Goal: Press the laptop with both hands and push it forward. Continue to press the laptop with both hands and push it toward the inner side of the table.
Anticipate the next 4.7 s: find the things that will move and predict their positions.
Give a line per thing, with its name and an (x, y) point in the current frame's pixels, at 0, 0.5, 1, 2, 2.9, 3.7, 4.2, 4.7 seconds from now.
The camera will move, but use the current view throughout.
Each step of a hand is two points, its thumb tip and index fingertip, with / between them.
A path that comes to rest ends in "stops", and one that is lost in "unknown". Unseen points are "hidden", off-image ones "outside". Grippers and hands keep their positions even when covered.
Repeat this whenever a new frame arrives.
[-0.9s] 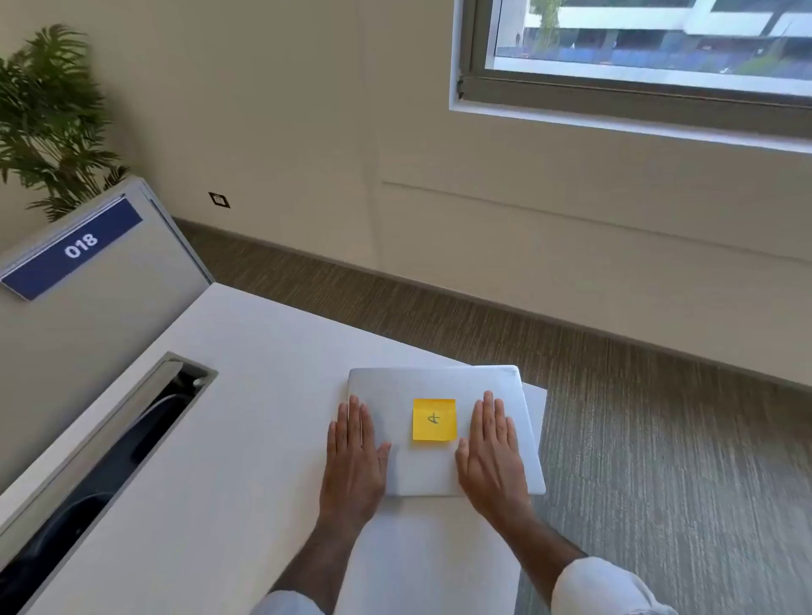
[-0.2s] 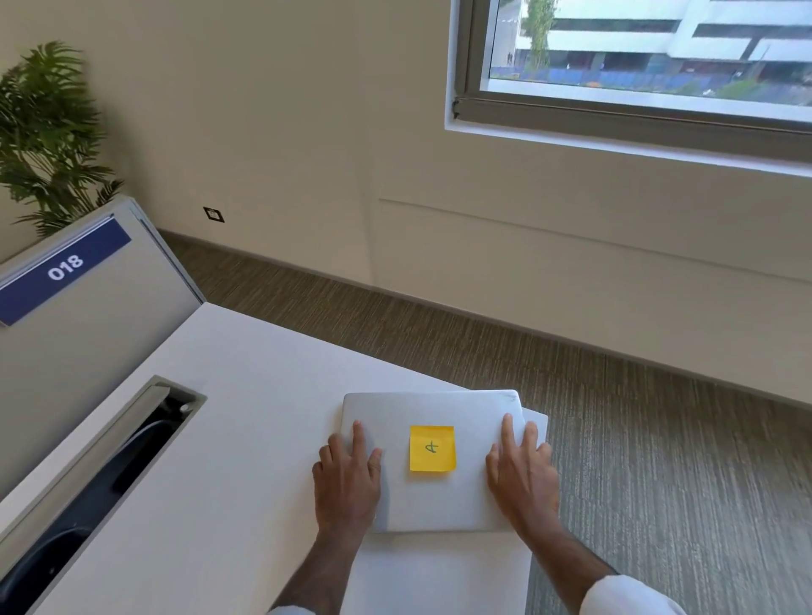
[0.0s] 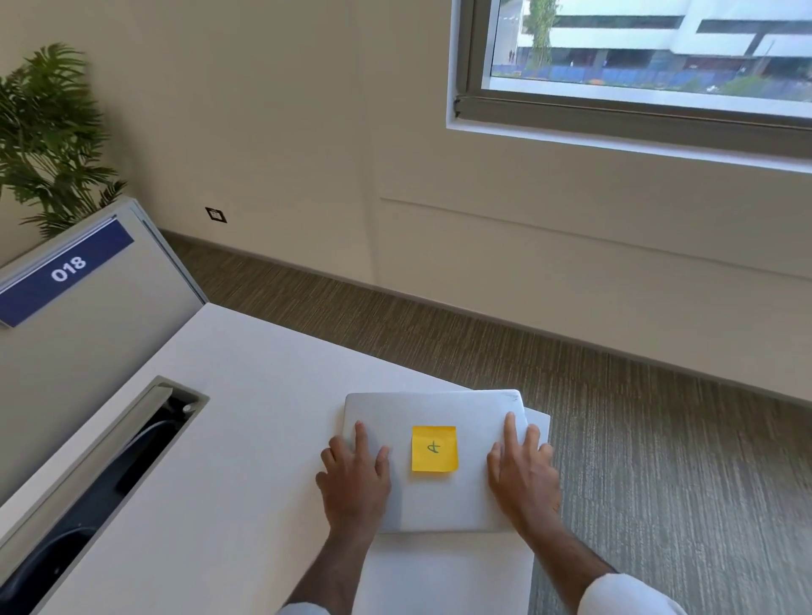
silver laptop with yellow sticky note: (438, 458) (437, 458) (439, 465) (374, 513) outside outside outside outside
left hand: (386, 452)/(359, 431) (394, 445)/(356, 420) (392, 446)/(354, 414) (310, 500)/(271, 466) outside outside outside outside
right hand: (497, 449)/(514, 420) (495, 442)/(515, 416) (500, 439)/(523, 409) (444, 475)/(467, 437) outside/(284, 555) outside outside outside

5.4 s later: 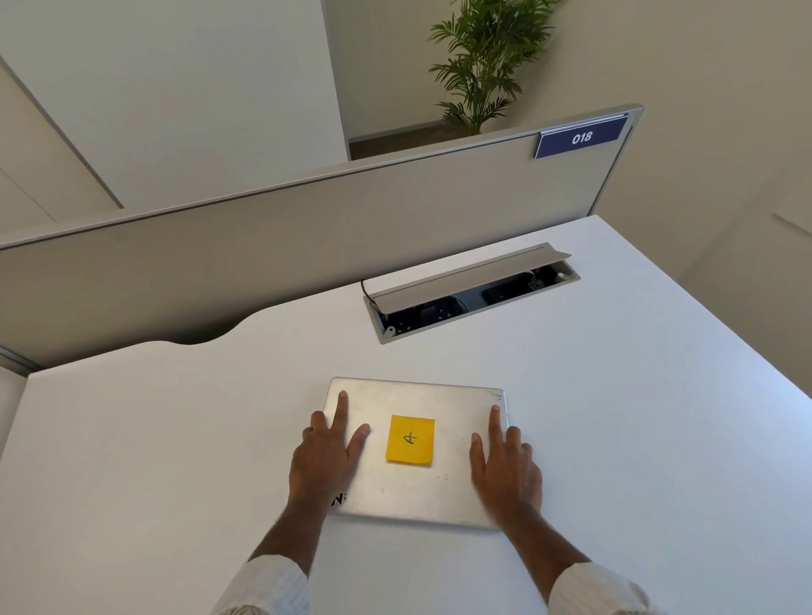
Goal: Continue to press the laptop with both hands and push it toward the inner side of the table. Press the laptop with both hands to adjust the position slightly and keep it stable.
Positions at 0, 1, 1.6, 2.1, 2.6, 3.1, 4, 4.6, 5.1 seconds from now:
silver laptop with yellow sticky note: (414, 449) (415, 451) (414, 451) (414, 451) (415, 455) (412, 452) (392, 455) stops
left hand: (364, 427)/(338, 393) (376, 441)/(345, 403) (375, 436)/(346, 411) (381, 425)/(340, 406) (382, 430)/(330, 406) (374, 435)/(317, 410) (352, 454)/(289, 432) (354, 458)/(293, 435) (353, 459)/(293, 438)
right hand: (478, 439)/(501, 410) (471, 444)/(500, 412) (467, 442)/(495, 412) (456, 438)/(493, 410) (460, 434)/(496, 409) (455, 423)/(485, 390) (431, 420)/(454, 385) (434, 425)/(456, 391) (434, 426)/(455, 391)

